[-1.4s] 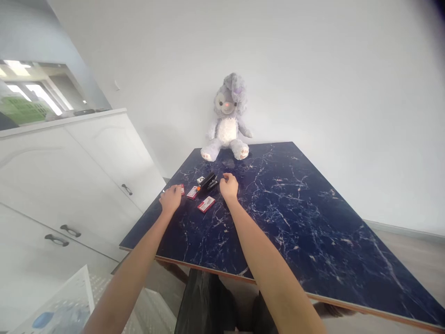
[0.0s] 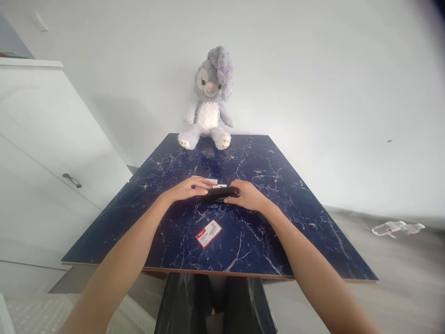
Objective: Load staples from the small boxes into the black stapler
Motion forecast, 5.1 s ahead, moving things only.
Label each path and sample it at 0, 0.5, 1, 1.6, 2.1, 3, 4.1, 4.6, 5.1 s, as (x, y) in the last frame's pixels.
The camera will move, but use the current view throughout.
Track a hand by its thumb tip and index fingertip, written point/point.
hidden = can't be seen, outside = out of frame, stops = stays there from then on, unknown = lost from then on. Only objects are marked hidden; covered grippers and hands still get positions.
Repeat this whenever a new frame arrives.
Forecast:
small red and white staple box: (211, 182) (211, 182) (211, 182) (211, 182) (208, 179) (215, 197) (214, 182) (214, 181) (220, 183)
left hand: (208, 192)/(213, 191) (205, 195)/(208, 192) (202, 195)/(205, 186) (199, 184)/(200, 186) (206, 181)/(206, 173) (218, 184)/(218, 172) (209, 178)/(209, 177) (207, 176)/(207, 175) (211, 180)/(211, 178)
right hand: (226, 201)/(233, 195) (236, 201)/(238, 198) (246, 182)/(249, 189) (236, 183)/(234, 185) (236, 182)/(233, 183) (211, 210)/(214, 181) (223, 195)/(226, 179) (231, 185)/(229, 182) (235, 183)/(233, 183)

